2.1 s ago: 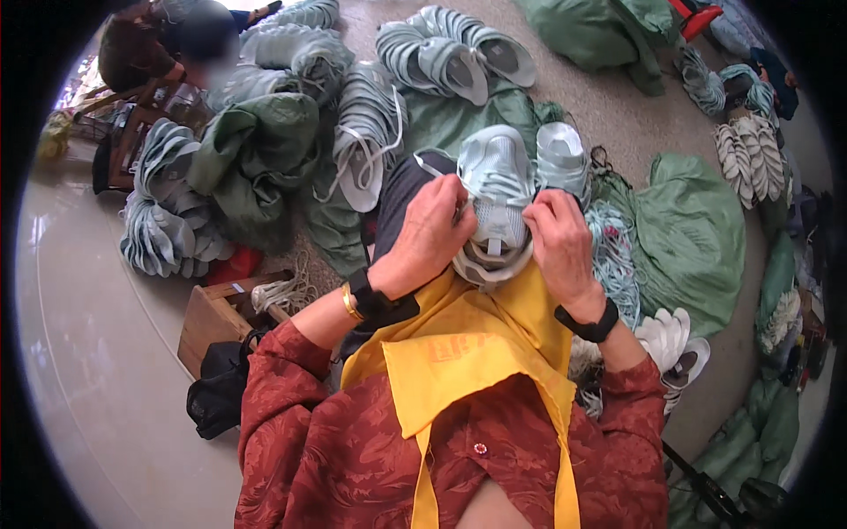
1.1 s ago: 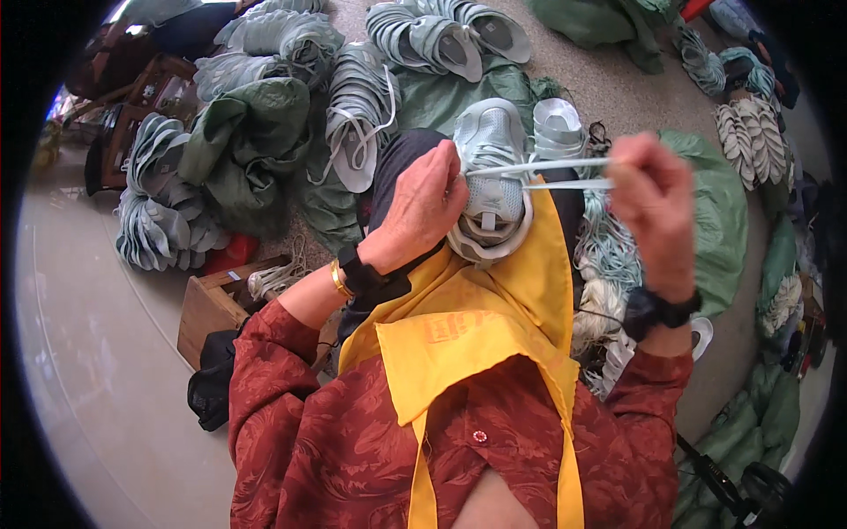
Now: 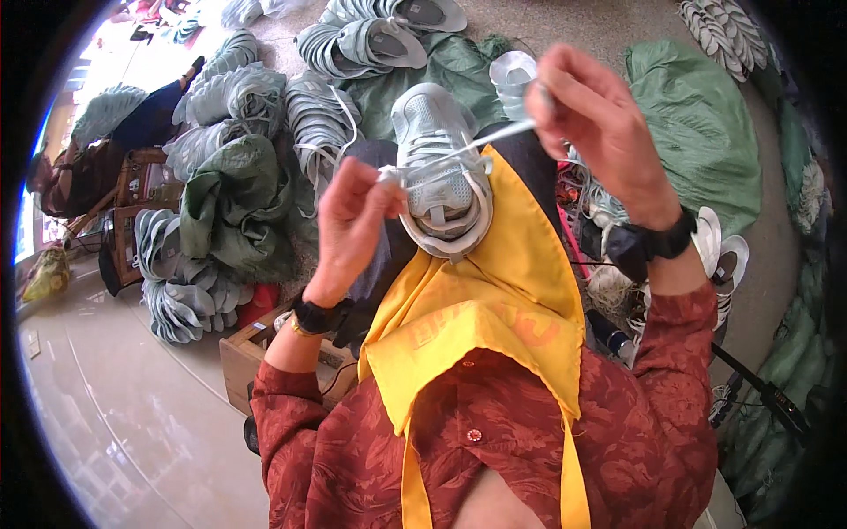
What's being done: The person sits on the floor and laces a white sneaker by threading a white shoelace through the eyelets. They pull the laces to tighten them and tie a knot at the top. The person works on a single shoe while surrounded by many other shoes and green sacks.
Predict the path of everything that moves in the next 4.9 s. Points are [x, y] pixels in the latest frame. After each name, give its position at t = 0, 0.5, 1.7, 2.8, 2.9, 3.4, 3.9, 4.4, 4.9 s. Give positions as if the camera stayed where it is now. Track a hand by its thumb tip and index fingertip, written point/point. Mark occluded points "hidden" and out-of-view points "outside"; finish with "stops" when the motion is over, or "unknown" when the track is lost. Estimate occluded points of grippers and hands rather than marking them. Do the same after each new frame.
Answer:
white flat shoelace: [443, 156] [428, 174] [433, 167] [446, 172] [447, 173] [440, 167] stops
left hand: [388, 181]/[386, 187] [322, 217]/[317, 207] [387, 171]/[377, 171] [412, 178]/[402, 178] [412, 176]/[403, 177] [400, 170]/[399, 165] [401, 169]/[395, 167] [392, 155]/[387, 148] [394, 196]/[376, 198]
right hand: [547, 67]/[548, 91] [546, 208]/[551, 211] [462, 141]/[464, 148] [551, 207]/[556, 208] [541, 205]/[546, 206] [474, 163]/[482, 160] [459, 143]/[467, 150] [458, 137]/[478, 137] [494, 188]/[501, 182]

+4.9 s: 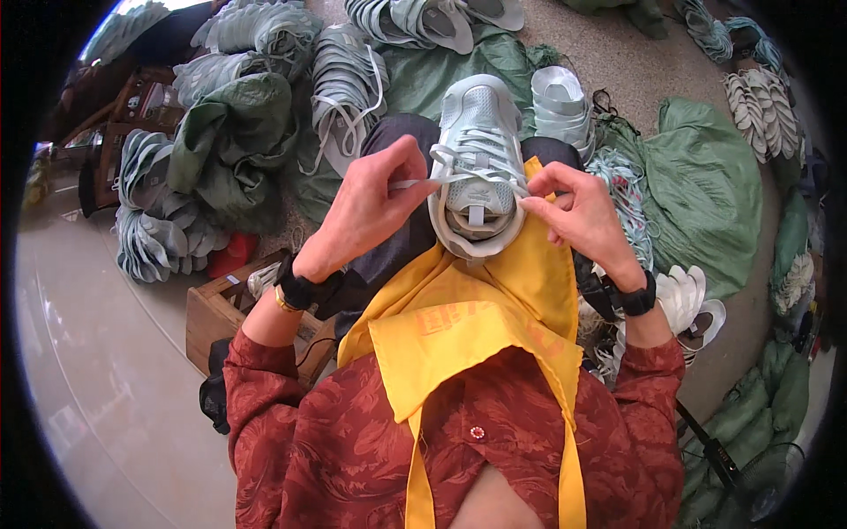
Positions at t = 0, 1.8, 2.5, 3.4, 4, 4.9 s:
left hand: [429, 183]/[409, 179] [384, 179]/[380, 179] [385, 180]/[375, 175] [382, 201]/[373, 193] [363, 200]/[359, 198] [289, 202]/[282, 199]
right hand: [528, 201]/[535, 197] [594, 202]/[587, 195] [595, 200]/[592, 200] [604, 212]/[600, 201] [608, 220]/[605, 213] [625, 223]/[624, 218]

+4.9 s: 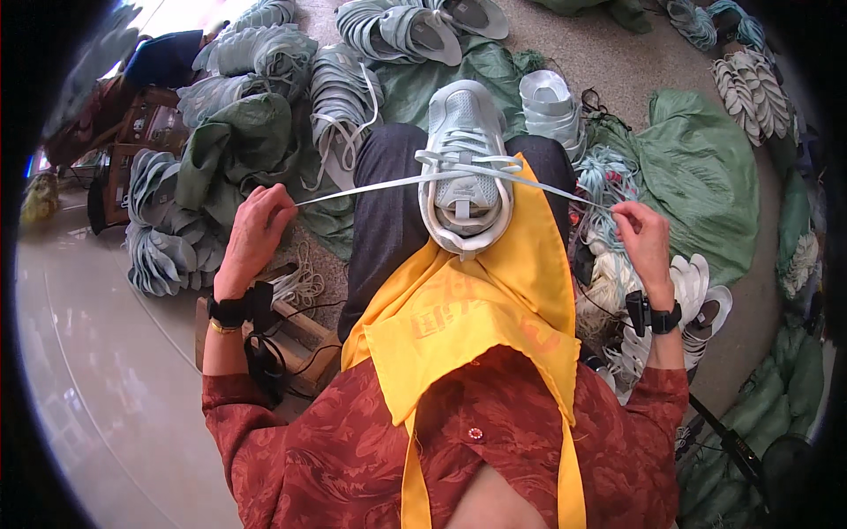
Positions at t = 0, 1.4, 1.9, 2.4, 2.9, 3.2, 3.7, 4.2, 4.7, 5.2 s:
white flat shoelace: [466, 164] [466, 159] [463, 160] [463, 159] [468, 157] [471, 153] [472, 152] [459, 155] [454, 147] [449, 147]
left hand: [291, 210]/[284, 207] [417, 176]/[408, 180] [411, 169]/[408, 174] [417, 172]/[418, 172] [429, 168]/[424, 163] [436, 168]/[432, 164] [441, 166]/[435, 166] [443, 183]/[426, 169] [429, 182]/[422, 173] [431, 181]/[423, 176]
right hand: [617, 212]/[616, 208] [513, 178]/[515, 173] [518, 201]/[523, 199] [511, 195]/[517, 179] [526, 182]/[526, 174] [528, 181]/[526, 168] [524, 184]/[516, 176] [500, 190]/[498, 185] [451, 182]/[452, 171] [460, 179]/[466, 177]

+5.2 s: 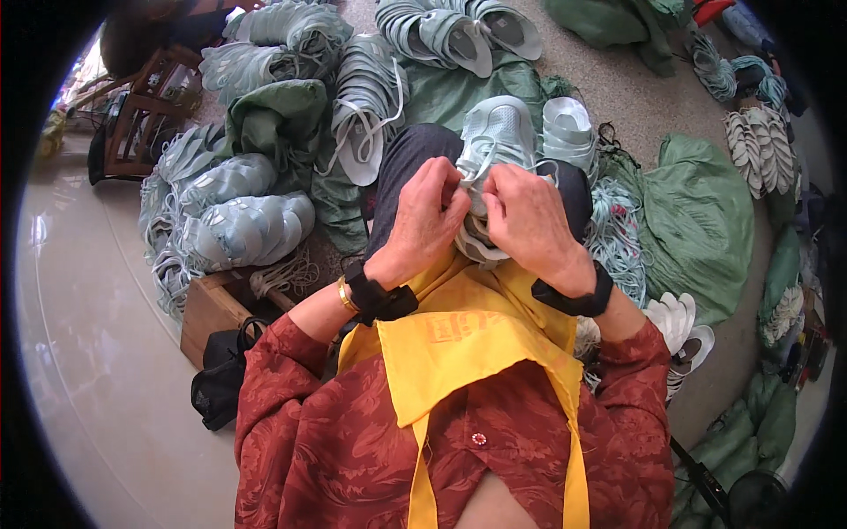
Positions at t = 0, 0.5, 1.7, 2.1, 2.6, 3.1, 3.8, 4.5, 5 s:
white flat shoelace: [486, 159] [497, 185] [498, 182] [499, 177] [501, 179] [499, 180] [497, 177] [502, 173] [495, 179]
left hand: [462, 188]/[455, 182] [464, 189]/[453, 187] [463, 187]/[454, 188] [465, 195]/[455, 197] [465, 187]/[449, 194] [464, 180]/[446, 187] [465, 174]/[444, 182] [467, 157]/[439, 158] [431, 172]/[415, 169]
right hand: [491, 192]/[497, 190] [534, 270]/[537, 267] [545, 198]/[545, 185] [540, 191]/[539, 193] [548, 194]/[553, 191] [547, 190]/[544, 185] [554, 178]/[556, 178] [556, 175]/[560, 175] [549, 213]/[559, 204]

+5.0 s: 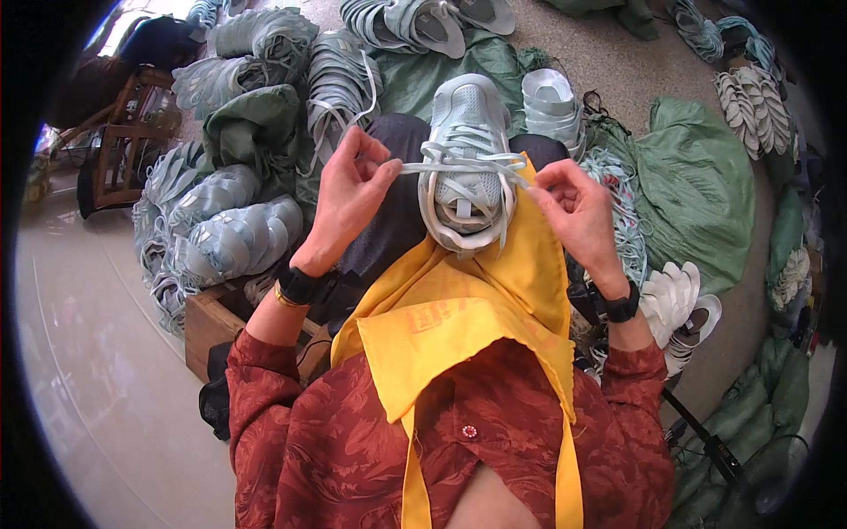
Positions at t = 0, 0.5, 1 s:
pale white mesh sneaker upper: [467, 161] [467, 156] [394, 127]
white flat shoelace: [467, 163] [464, 162] [340, 131]
left hand: [399, 163]/[383, 162] [461, 263]/[460, 237] [398, 211]/[376, 188]
right hand: [530, 193]/[540, 181] [514, 193]/[522, 183] [518, 193]/[530, 172]

